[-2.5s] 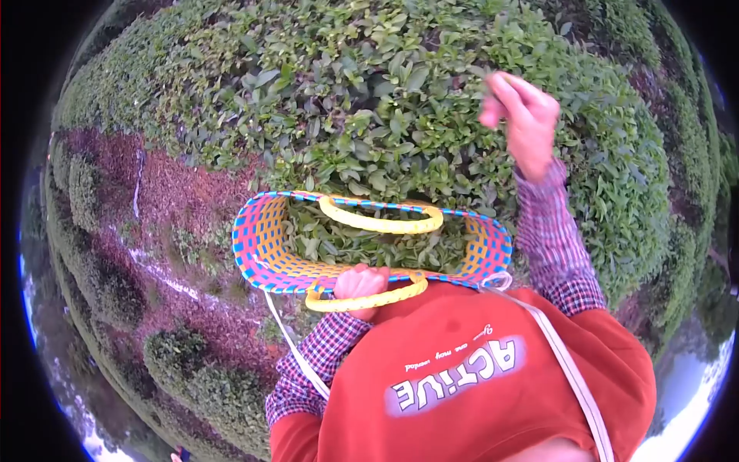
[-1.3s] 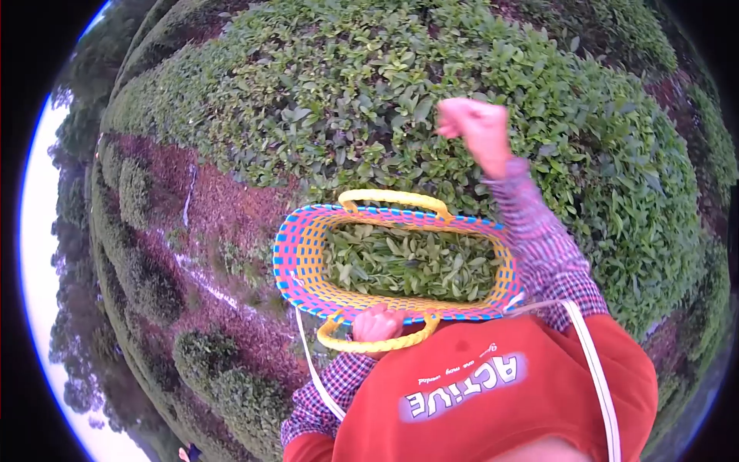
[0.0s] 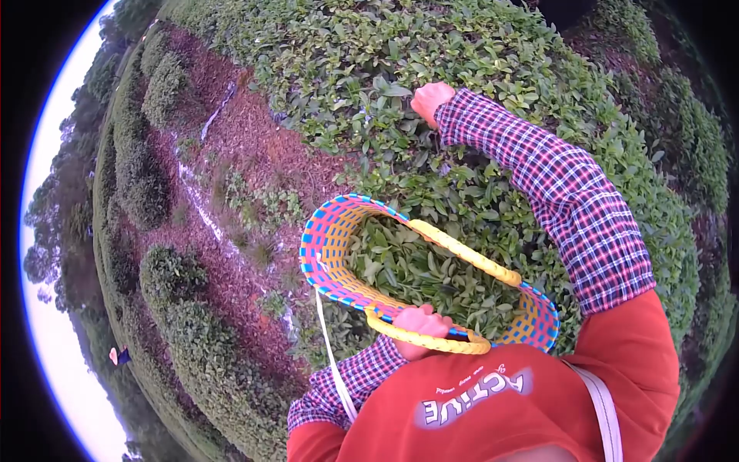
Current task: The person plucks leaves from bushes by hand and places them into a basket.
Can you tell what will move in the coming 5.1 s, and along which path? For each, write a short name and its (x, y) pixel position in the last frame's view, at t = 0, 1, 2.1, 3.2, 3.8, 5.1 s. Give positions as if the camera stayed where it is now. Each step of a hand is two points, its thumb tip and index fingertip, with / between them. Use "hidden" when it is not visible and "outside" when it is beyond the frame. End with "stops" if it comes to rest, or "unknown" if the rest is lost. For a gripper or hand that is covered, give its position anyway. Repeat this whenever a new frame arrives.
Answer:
colorful woven basket with yellow handles: (425, 277) (477, 300) (475, 284) (498, 294) (512, 314) (505, 306)
small green tea shoot: hidden hidden hidden (616, 237) (574, 337) hidden
left hand: (440, 331)/(435, 327) (436, 357)/(437, 354) (460, 322)/(461, 310) (483, 329)/(481, 322) (493, 348)/(495, 336) (487, 348)/(483, 338)
right hand: (431, 112)/(428, 109) (575, 313)/(579, 302) (631, 210)/(627, 210) (617, 240)/(613, 245) (601, 341)/(609, 320) (602, 270)/(603, 267)

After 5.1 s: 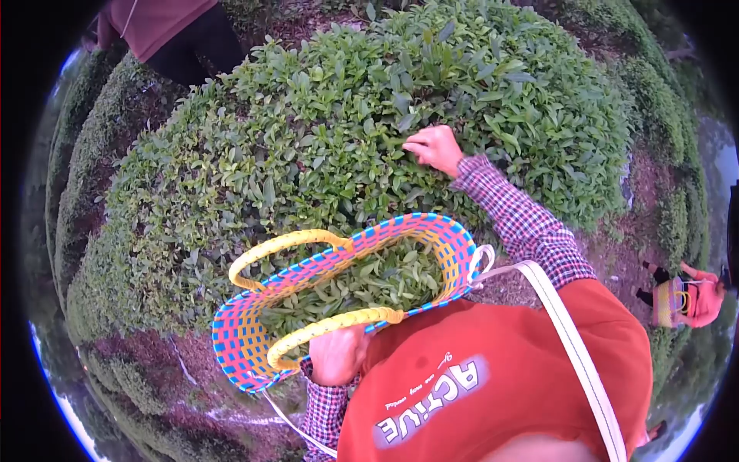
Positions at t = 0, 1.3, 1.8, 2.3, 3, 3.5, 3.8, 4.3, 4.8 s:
long leafy tea sprig: (433, 64) (474, 47) (394, 273) (358, 288) (357, 282) (345, 305) (345, 304) hidden hidden
left hand: (373, 330)/(363, 328) (376, 326)/(365, 323) (373, 332)/(363, 326) (396, 359)/(381, 350) (363, 313)/(357, 309) (352, 322)/(342, 330) (345, 320)/(343, 321) (355, 346)/(361, 344) (334, 429)/(335, 427)
right hand: (409, 148)/(409, 144) (522, 34)/(504, 43) (416, 213)/(410, 216) (392, 264)/(387, 262) (370, 280)/(366, 288) (384, 278)/(376, 263) (369, 302)/(375, 293) (367, 297)/(397, 305) (372, 240)/(363, 226)

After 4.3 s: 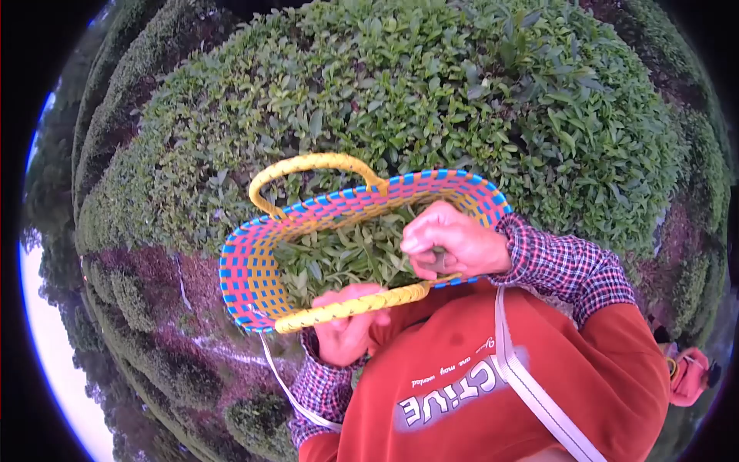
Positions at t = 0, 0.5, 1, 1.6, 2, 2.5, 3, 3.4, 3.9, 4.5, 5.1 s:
colorful woven basket with yellow handles: (364, 251) (360, 248) (360, 248) (348, 241) (355, 250) (347, 245) (354, 247) (350, 246) (342, 236) (344, 241) (352, 238)
small green tea shoot: hidden hidden (364, 46) outside hidden hidden hidden hidden hidden hidden hidden
left hand: (375, 295)/(381, 295) (318, 383)/(319, 381) (319, 342)/(267, 316) (331, 334)/(255, 310) (291, 298)/(294, 316) (286, 284)/(289, 300) (283, 277)/(290, 294) (286, 274)/(292, 290) (284, 250)/(287, 268) (289, 254)/(290, 275) (276, 249)/(281, 276)
right hand: (405, 242)/(433, 260) (421, 189)/(413, 174) (379, 65)/(362, 33) outside (415, 112)/(409, 94) (392, 49)/(395, 46) (435, 181)/(416, 164) (363, 62)/(366, 54) (382, 31)/(386, 21) (365, 37)/(367, 36) (412, 60)/(410, 52)

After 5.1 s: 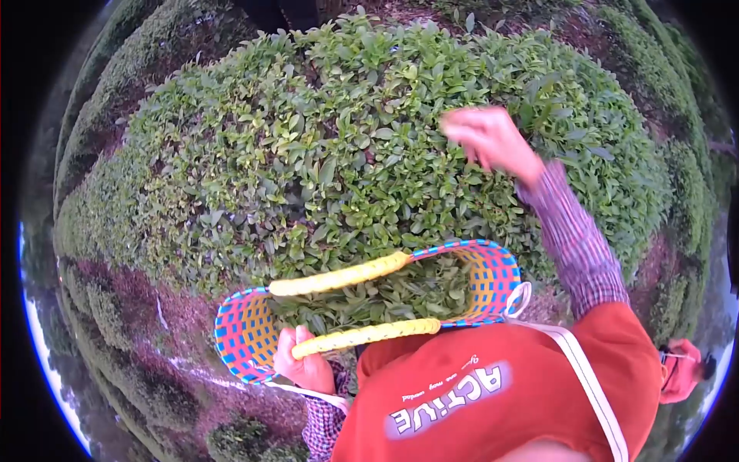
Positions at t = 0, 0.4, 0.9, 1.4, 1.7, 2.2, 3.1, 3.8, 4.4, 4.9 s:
colorful woven basket with yellow handles: (368, 306) (356, 297) (368, 305) (371, 307) (369, 302) (386, 304) (386, 306) (382, 299) (389, 304) (369, 292)
small green tea shoot: hidden (393, 66) (508, 74) hidden hidden hidden hidden hidden hidden hidden
small green tea shoot: hidden hidden hidden (434, 95) (430, 97) (518, 78) hidden hidden hidden hidden
left hand: (298, 326)/(304, 351) (297, 318)/(305, 342) (292, 323)/(304, 348) (291, 328)/(305, 350) (292, 320)/(308, 341) (298, 322)/(313, 345) (295, 320)/(309, 334) (296, 315)/(310, 338) (297, 321)/(314, 343) (295, 305)/(309, 325)
right hand: (450, 133)/(444, 118) (395, 70)/(399, 66) (510, 62)/(502, 82) (439, 114)/(444, 72) (429, 98)/(433, 90) (524, 77)/(516, 84) (517, 92)/(508, 85) (467, 91)/(473, 86) (490, 170)/(481, 152) (438, 82)/(448, 71)

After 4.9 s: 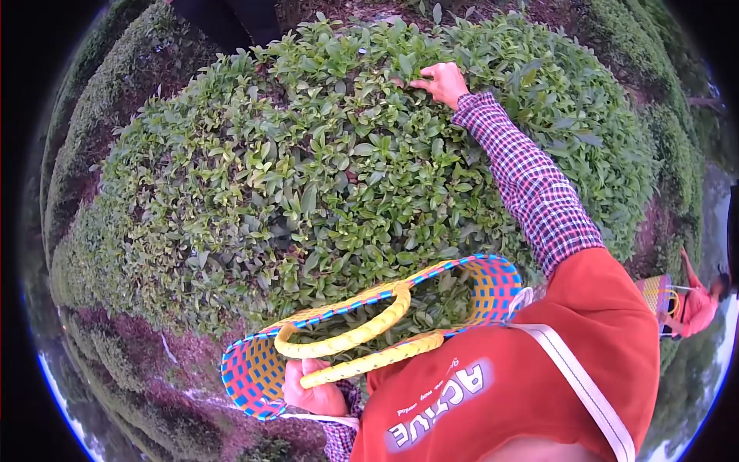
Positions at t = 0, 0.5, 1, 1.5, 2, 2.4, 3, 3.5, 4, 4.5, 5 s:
colorful woven basket with yellow handles: (372, 329) (385, 334) (379, 334) (362, 325) (382, 333) (381, 334) (366, 320) (367, 319) (400, 324) (392, 327) (367, 309)
small green tea shoot: (412, 76) (527, 35) hidden hidden hidden hidden hidden hidden hidden hidden hidden
small green tea shoot: hidden hidden (418, 79) (423, 54) (554, 151) hidden hidden hidden hidden hidden hidden
small green tea shoot: hidden hidden hidden hidden hidden hidden (452, 52) (490, 52) (629, 77) (440, 313) hidden
small green tea shoot: hidden hidden hidden hidden hidden hidden hidden hidden hidden (460, 70) (430, 46)
left hand: (300, 355)/(318, 370) (303, 360)/(320, 376) (305, 364)/(322, 382) (299, 350)/(307, 347) (291, 356)/(314, 373) (296, 366)/(312, 382) (291, 341)/(285, 329) (294, 351)/(292, 336) (298, 349)/(316, 367) (298, 357)/(318, 374) (291, 335)/(286, 324)
right hand: (412, 84)/(422, 71) (514, 42)/(512, 63) (415, 96)/(424, 58) (405, 69)/(411, 67) (533, 187)/(519, 178) (464, 91)/(470, 88) (445, 60)/(462, 48) (476, 56)/(479, 58) (599, 71)/(592, 76) (455, 87)/(466, 67) (417, 56)/(423, 56)

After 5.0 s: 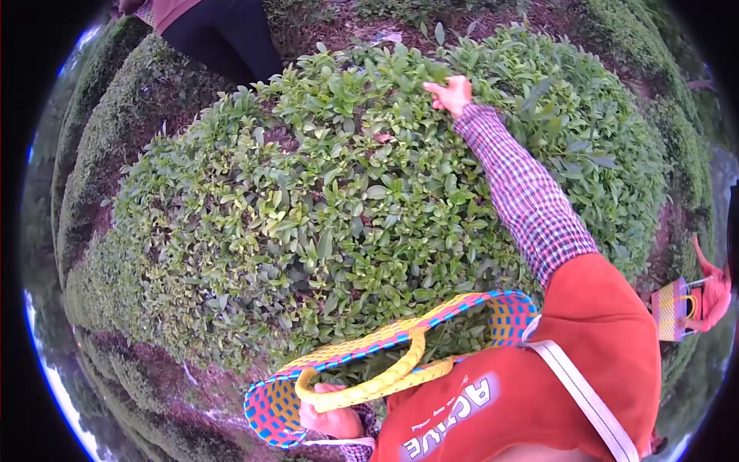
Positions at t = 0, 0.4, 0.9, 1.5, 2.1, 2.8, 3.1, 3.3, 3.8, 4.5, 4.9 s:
colorful woven basket with yellow handles: (389, 360) (410, 363) (419, 376) (384, 358) (401, 370) (381, 356) (386, 358) (392, 360) (409, 362) (377, 319) (371, 320)
small green tea shoot: (436, 74) (525, 39) hidden hidden hidden hidden hidden hidden hidden hidden hidden
small green tea shoot: hidden hidden hidden (400, 75) (479, 343) hidden hidden hidden hidden hidden hidden
small green tea shoot: hidden hidden hidden hidden hidden (404, 85) (422, 96) (426, 104) hidden hidden hidden
small green tea shoot: hidden hidden hidden hidden hidden hidden hidden hidden hidden (392, 57) (414, 42)
left hand: (319, 388)/(313, 377) (326, 391)/(326, 379) (332, 414)/(350, 427) (301, 409)/(301, 383) (318, 402)/(338, 415) (317, 384)/(312, 363) (307, 409)/(319, 387) (320, 402)/(331, 398) (315, 393)/(332, 407) (296, 348)/(303, 348) (299, 346)/(307, 346)
right hand: (424, 85)/(430, 85) (508, 25)/(499, 28) (490, 207)/(485, 203) (400, 83)/(409, 74) (495, 349)/(487, 332) (407, 92)/(413, 88) (426, 96)/(426, 95) (434, 106)/(434, 103) (498, 237)/(488, 223) (383, 66)/(394, 52) (398, 47)/(401, 46)

